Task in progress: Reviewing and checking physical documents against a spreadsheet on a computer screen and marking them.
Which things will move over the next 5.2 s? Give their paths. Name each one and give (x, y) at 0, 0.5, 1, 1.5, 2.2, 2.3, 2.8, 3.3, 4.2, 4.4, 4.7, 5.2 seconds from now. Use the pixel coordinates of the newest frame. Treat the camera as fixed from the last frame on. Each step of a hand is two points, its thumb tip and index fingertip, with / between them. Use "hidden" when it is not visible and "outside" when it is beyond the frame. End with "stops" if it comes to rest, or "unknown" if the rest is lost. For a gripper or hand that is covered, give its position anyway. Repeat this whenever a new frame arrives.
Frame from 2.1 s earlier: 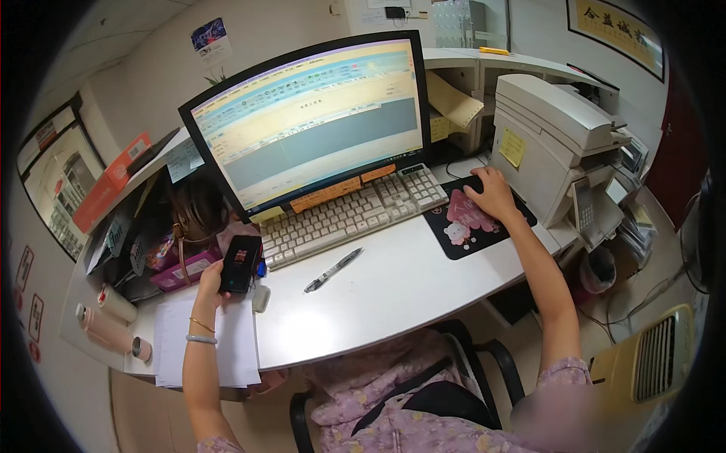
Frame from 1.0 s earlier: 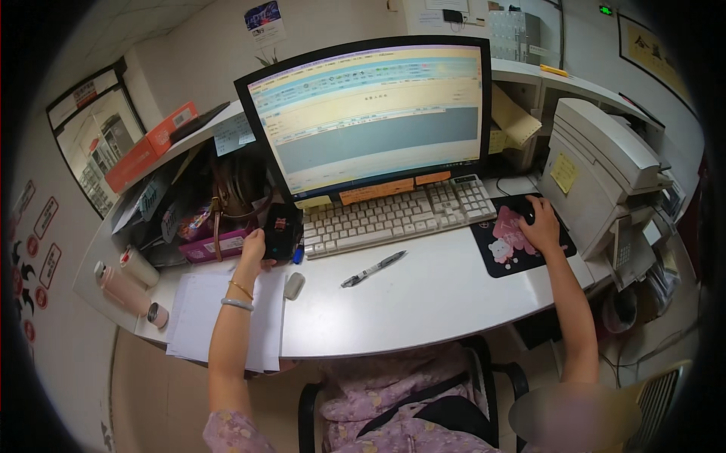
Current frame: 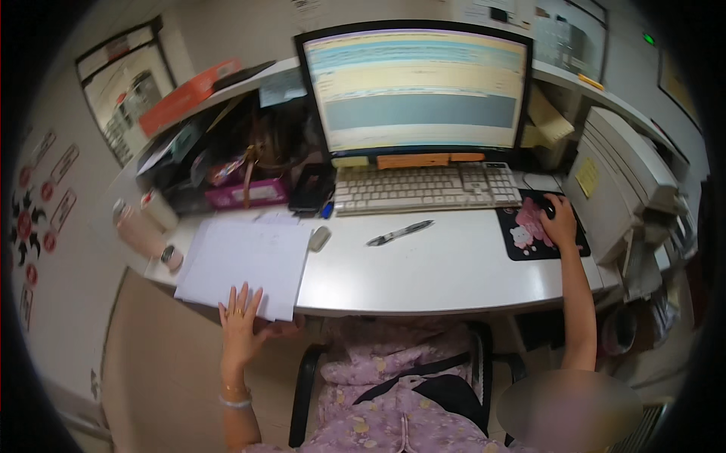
sheaf of white papers with blank top sheet: (244, 267) (236, 255) (214, 239) (239, 270) (225, 266) (221, 260) (243, 242) (233, 247) (232, 233) (233, 249) (236, 219) (245, 243)
stack of printed forms with red marks: hidden hidden hidden hidden hidden hidden (214, 282) (214, 282) (214, 282) (252, 290) (247, 274) (247, 292)
left hand: (267, 332)/(260, 291) (234, 295)/(242, 279) (205, 293)/(208, 289) (263, 308)/(267, 285) (204, 306)/(206, 298) (206, 305)/(209, 297) (216, 308)/(219, 300) (220, 303)/(217, 287) (207, 283)/(214, 275) (207, 272)/(219, 268) (217, 288)/(222, 282) (225, 281)/(223, 281)
right hand: (542, 214)/(546, 197) (551, 215)/(553, 197) (554, 207)/(557, 190) (351, 301)/(338, 281) (245, 293)/(230, 265) (249, 276)/(227, 259) (249, 291)/(250, 266) (242, 277)/(252, 273) (250, 228)/(262, 226) (248, 244)/(263, 244) (255, 216)/(245, 206) (249, 286)/(252, 271)

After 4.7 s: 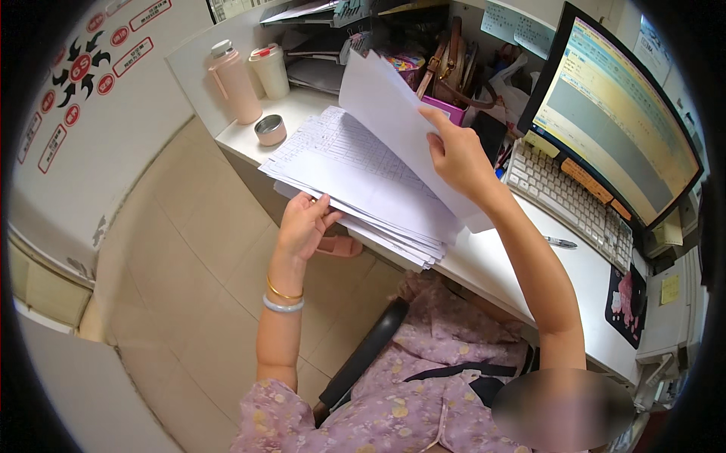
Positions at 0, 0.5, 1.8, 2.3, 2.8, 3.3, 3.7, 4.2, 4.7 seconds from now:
sheaf of white papers with blank top sheet: (406, 130) (401, 163) (416, 115) (400, 120) (397, 121) (407, 114) (380, 131) (432, 106) (414, 106)
stack of printed forms with red marks: (363, 193) (355, 214) (369, 193) (366, 192) (378, 195) (375, 187) (394, 188) stops
left hand: (322, 195)/(329, 190) (340, 192)/(332, 189) (317, 183)/(302, 174) (321, 191)/(313, 181) (363, 191)/(355, 156) (336, 212)/(343, 207) (340, 185)/(334, 185) (333, 193)/(339, 174) (335, 191)/(338, 191)
right hand: (428, 140)/(417, 120) (372, 212)/(380, 195) (445, 122)/(446, 124) (424, 140)/(416, 119) (426, 139)/(425, 130) (439, 129)/(421, 111) (412, 156)/(406, 148) (453, 120)/(456, 110) (446, 132)/(434, 119)

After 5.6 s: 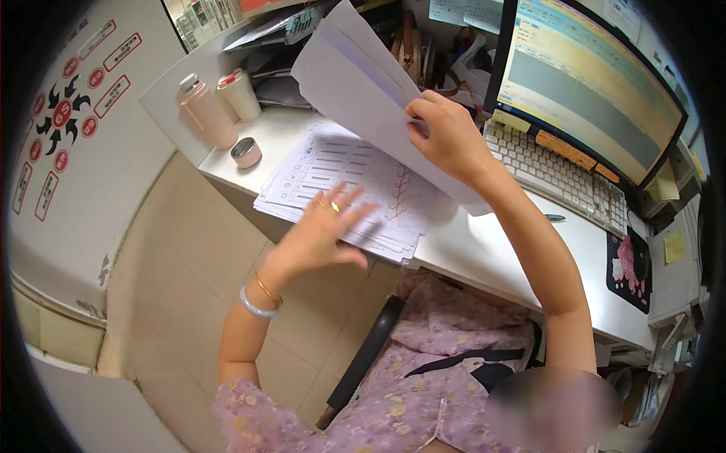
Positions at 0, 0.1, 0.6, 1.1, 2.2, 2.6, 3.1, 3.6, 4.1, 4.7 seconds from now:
sheaf of white papers with blank top sheet: (374, 104) (379, 95) (502, 82) (509, 294) (586, 219) (576, 222) (550, 271) (539, 257) stops
left hand: (354, 234)/(363, 197) (363, 263)/(378, 226) (335, 226)/(356, 197) (432, 265)/(434, 253) (507, 222)/(503, 198) (504, 229)/(505, 200) (496, 274)/(487, 259) (481, 245)/(465, 195) (306, 174)/(287, 163) (256, 155)/(230, 156)
right hand: (408, 126)/(408, 118) (423, 124)/(419, 117) (597, 167)/(607, 138) (514, 352)/(510, 335) (629, 263)/(644, 243) (612, 265)/(613, 250) (591, 299)/(589, 279) (579, 276)/(588, 258) (604, 277)/(601, 272) (606, 275)/(602, 274)

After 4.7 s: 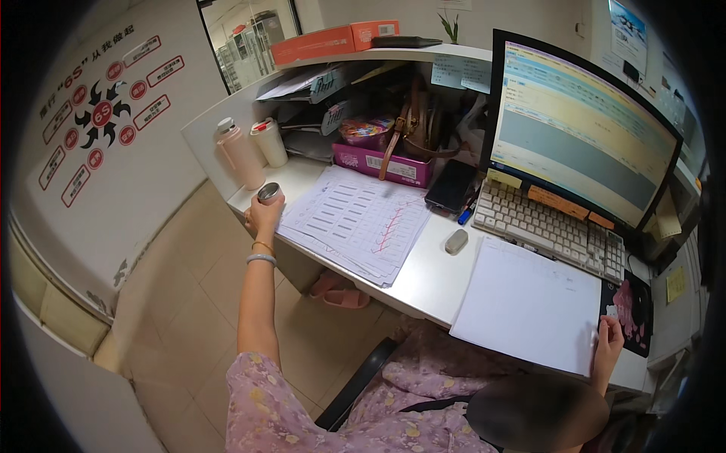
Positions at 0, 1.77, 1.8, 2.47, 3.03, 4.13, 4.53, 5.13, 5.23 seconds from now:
small pink steel-lined thermos cup: (270, 196) (580, 431) (580, 433) (587, 440) (602, 443) (589, 423) (592, 430) stops
left hand: (280, 199)/(257, 196) outside/(578, 408) outside/(582, 414) outside/(591, 430) outside/(597, 429) outside/(598, 410) outside/(602, 419) (561, 442)/(582, 420) (559, 446)/(580, 422)
right hand: (602, 323)/(598, 321) (582, 331)/(585, 327) (581, 332)/(585, 328) (580, 333)/(584, 327) (581, 332)/(584, 329) (626, 297)/(637, 283) stops

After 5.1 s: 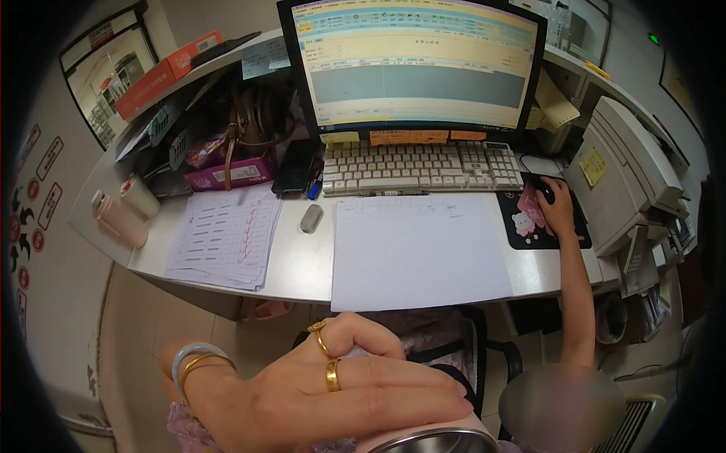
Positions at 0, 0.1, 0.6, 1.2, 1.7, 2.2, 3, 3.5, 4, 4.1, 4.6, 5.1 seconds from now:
small pink steel-lined thermos cup: (429, 438) (429, 439) (429, 439) (439, 446) (451, 447) (454, 448) (436, 435) (449, 443) (458, 447) (460, 447) (479, 447) (475, 445)
left hand: (417, 432)/(454, 394) (416, 436)/(453, 397) outside/(460, 399) outside/(463, 417) outside/(456, 414) outside/(473, 416) outside/(485, 404) outside/(487, 416) unknown

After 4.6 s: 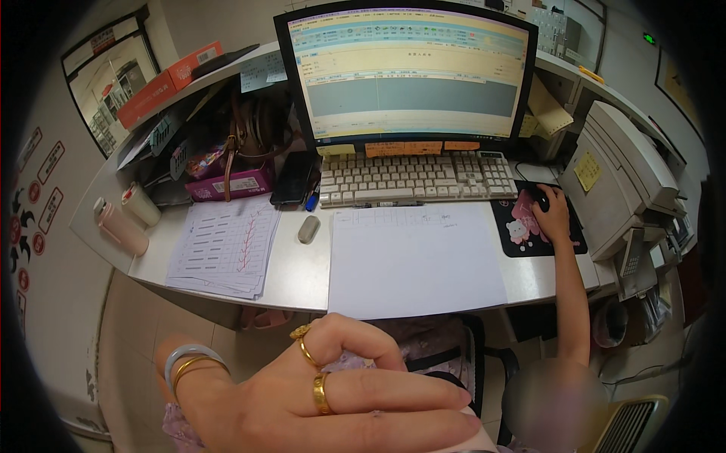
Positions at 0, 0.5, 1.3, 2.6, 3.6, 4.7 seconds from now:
small pink steel-lined thermos cup: (463, 446) (459, 444) (430, 426) (440, 439) (470, 441) (425, 401)
left hand: outside/(472, 424) outside/(474, 424) outside/(483, 392) outside/(473, 412) outside/(478, 420) (405, 434)/(444, 365)

